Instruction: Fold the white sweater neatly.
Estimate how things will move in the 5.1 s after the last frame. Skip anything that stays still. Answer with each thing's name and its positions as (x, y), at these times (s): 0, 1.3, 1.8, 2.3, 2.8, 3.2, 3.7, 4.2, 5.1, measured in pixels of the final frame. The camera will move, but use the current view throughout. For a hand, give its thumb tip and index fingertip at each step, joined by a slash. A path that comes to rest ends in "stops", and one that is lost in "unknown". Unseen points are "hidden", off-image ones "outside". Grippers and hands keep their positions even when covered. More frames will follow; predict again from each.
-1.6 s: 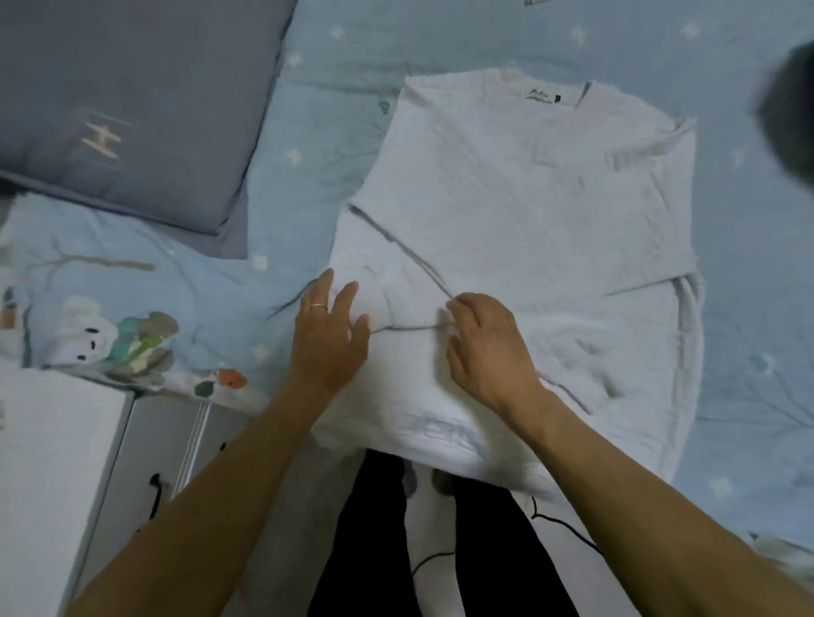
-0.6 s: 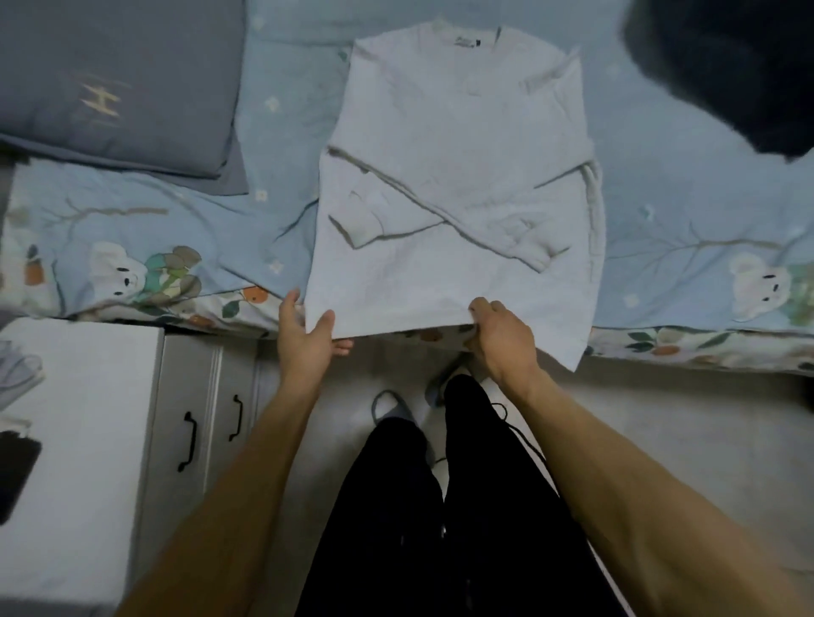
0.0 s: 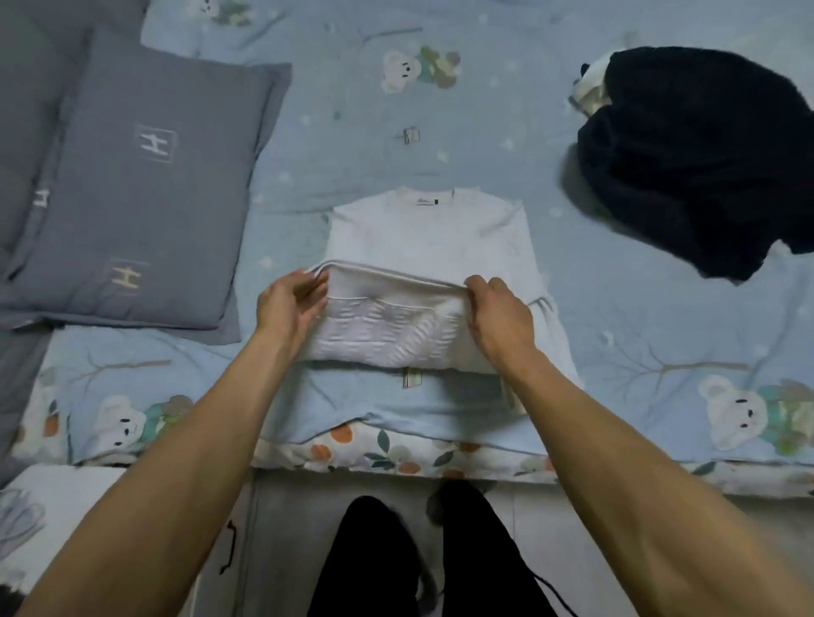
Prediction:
white sweater: (430, 286) (430, 260) (438, 260) (441, 256) (441, 261) (430, 250) (430, 246) (424, 250) (453, 300)
left hand: (315, 278)/(317, 264) (432, 226)/(426, 203) (459, 222)/(452, 200) (459, 222)/(452, 196) (450, 226)/(441, 202) (402, 280)/(401, 260) (369, 317)/(381, 293) (342, 216)/(338, 209) (501, 260)/(530, 252)
right hand: (479, 294)/(472, 285) (471, 223)/(468, 200) (490, 239)/(494, 200) (497, 216)/(504, 191) (468, 238)/(481, 216) (446, 289)/(452, 263) (487, 305)/(476, 289) (519, 215)/(523, 206) (538, 292)/(549, 293)

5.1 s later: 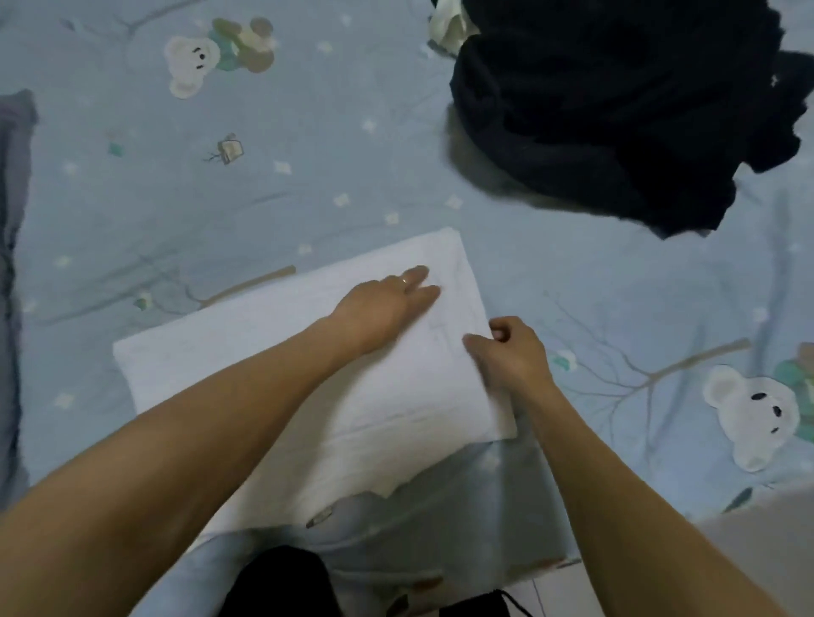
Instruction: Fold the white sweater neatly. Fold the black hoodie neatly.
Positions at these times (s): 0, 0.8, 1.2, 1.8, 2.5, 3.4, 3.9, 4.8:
white sweater: (350, 388) (264, 386) (252, 411) (255, 420) (248, 409) (119, 372) stops
black Descente sweatshirt: (630, 70) (630, 70) (630, 70) (630, 70) (630, 70) (630, 70) (630, 70) (570, 89)
left hand: (403, 307)/(441, 281) (163, 392)/(182, 373) (126, 401)/(132, 386) (188, 380)/(158, 344) (145, 418)/(138, 410) outside (520, 260)/(543, 230) (632, 146)/(624, 121)
right hand: (466, 337)/(482, 328) (205, 445)/(231, 445) (198, 429)/(206, 430) (222, 380)/(222, 332) (246, 380)/(255, 336) (145, 376)/(138, 373) (804, 214)/(762, 199) outside

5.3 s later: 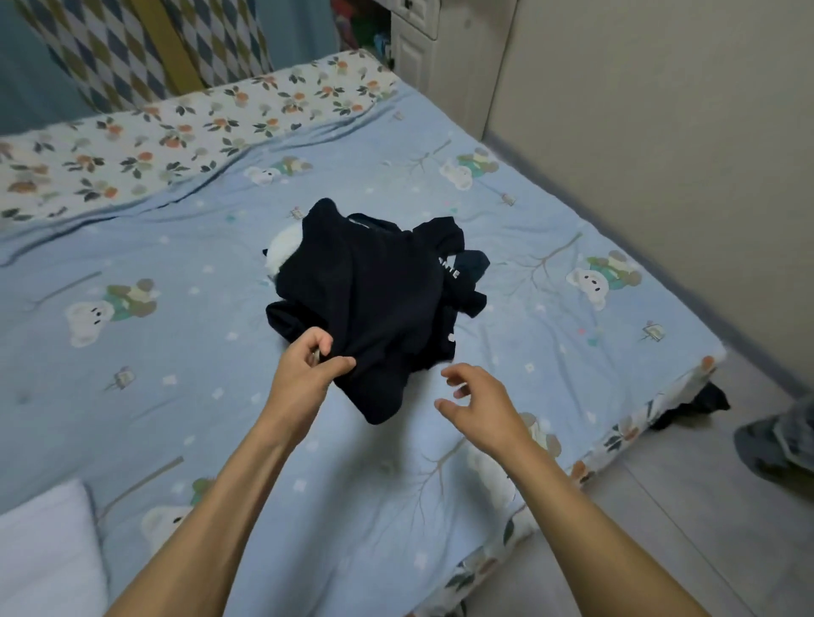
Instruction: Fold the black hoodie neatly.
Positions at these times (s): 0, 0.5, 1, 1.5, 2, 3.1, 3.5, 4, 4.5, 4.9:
black Descente sweatshirt: (369, 305) (327, 458) outside outside (301, 524) outside outside outside outside outside
left hand: (350, 365)/(318, 362) (220, 604)/outside outside outside (348, 522)/(326, 509) outside outside outside outside outside
right hand: (434, 402)/(438, 374) (326, 569)/(302, 579) outside (328, 613)/outside (396, 557)/(384, 557) outside outside outside outside outside

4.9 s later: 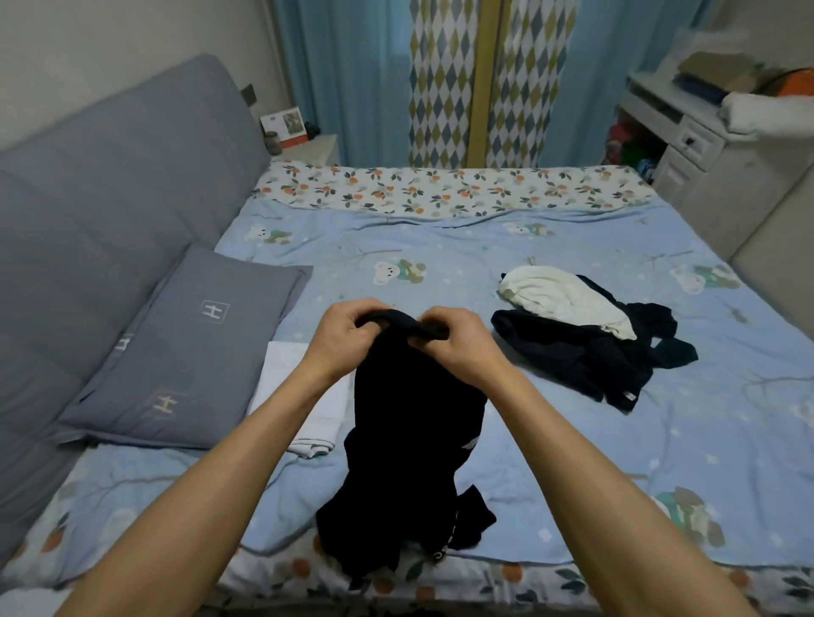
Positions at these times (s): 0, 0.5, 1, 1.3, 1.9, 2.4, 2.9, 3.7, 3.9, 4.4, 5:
black Descente sweatshirt: (407, 445) (403, 445) (404, 442) (400, 447) (396, 460) (519, 565) outside outside outside (483, 517) (456, 432)
left hand: (376, 324)/(398, 318) (383, 333)/(368, 339) (357, 338)/(348, 325) (329, 374)/(340, 362) (332, 400)/(349, 390) (398, 427)/(388, 446) (421, 583)/(432, 547) outside outside (378, 374)/(381, 366) (399, 336)/(400, 332)
right hand: (418, 342)/(423, 344) (444, 348)/(426, 342) (482, 360)/(474, 356) (483, 355)/(485, 362) (505, 409)/(492, 392) (685, 480)/(662, 463) outside outside outside (571, 384)/(578, 376) (513, 342)/(514, 331)

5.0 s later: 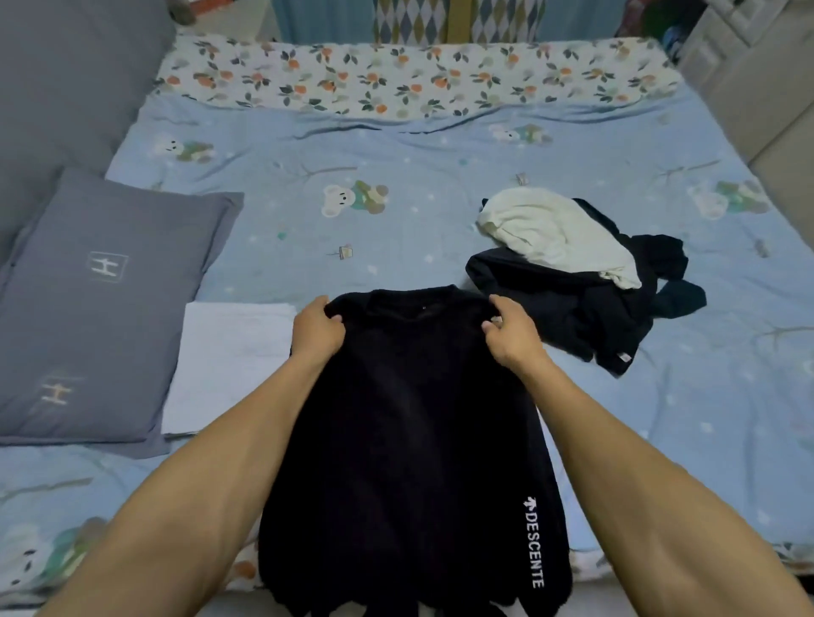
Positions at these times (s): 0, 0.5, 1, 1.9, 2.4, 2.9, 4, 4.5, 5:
black Descente sweatshirt: (410, 452) (440, 459) (420, 434) (452, 436) (415, 445) (415, 445) (406, 458) stops
left hand: (335, 321)/(338, 311) (453, 428)/(459, 426) (482, 455)/(487, 452) (624, 358)/(625, 344) (475, 408)/(483, 406) (256, 531)/(263, 531) (140, 390)/(150, 385) (202, 386)/(208, 376) (489, 418)/(493, 418)
right hand: (488, 326)/(490, 308) (541, 469)/(543, 469) (530, 505)/(529, 491) (772, 416)/(750, 398) (555, 427)/(540, 418) (360, 490)/(351, 490) (247, 425)/(242, 425) (279, 410)/(277, 407) (591, 488)/(583, 486)

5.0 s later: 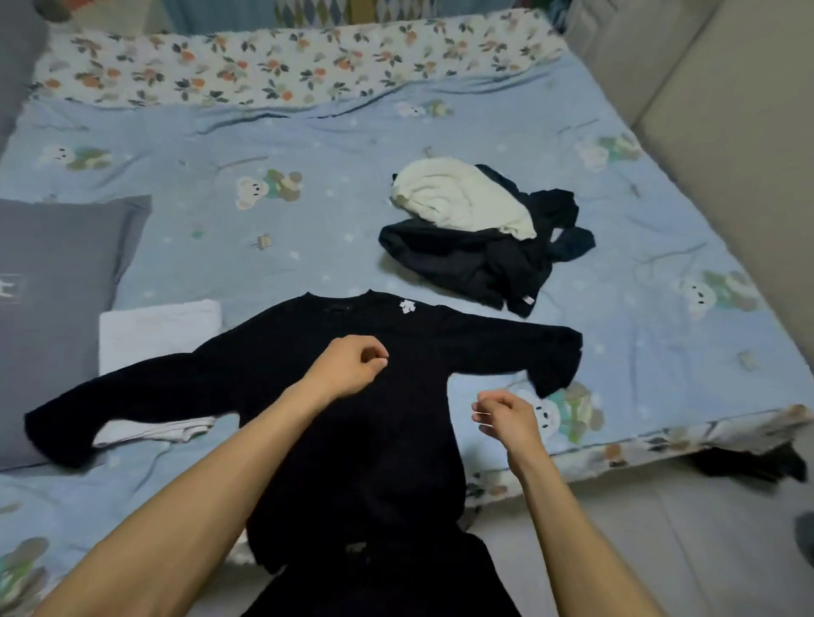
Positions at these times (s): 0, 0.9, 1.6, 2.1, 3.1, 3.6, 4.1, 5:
black Descente sweatshirt: (356, 426) (335, 403) (355, 408) (360, 400) (341, 424) (343, 421) (339, 417) (329, 386)
left hand: (393, 359)/(397, 359) (517, 347)/(522, 350) (375, 370)/(382, 363) (252, 449)/(250, 443) (424, 317)/(416, 323) (432, 307)/(427, 313) (438, 363)/(432, 338) (434, 500)/(429, 456)
right hand: (490, 405)/(483, 404) (563, 370)/(561, 362) (439, 383)/(439, 373) (331, 437)/(331, 431) (431, 374)/(433, 371) (459, 375)/(459, 383) (458, 386)/(465, 403) (483, 497)/(492, 502)

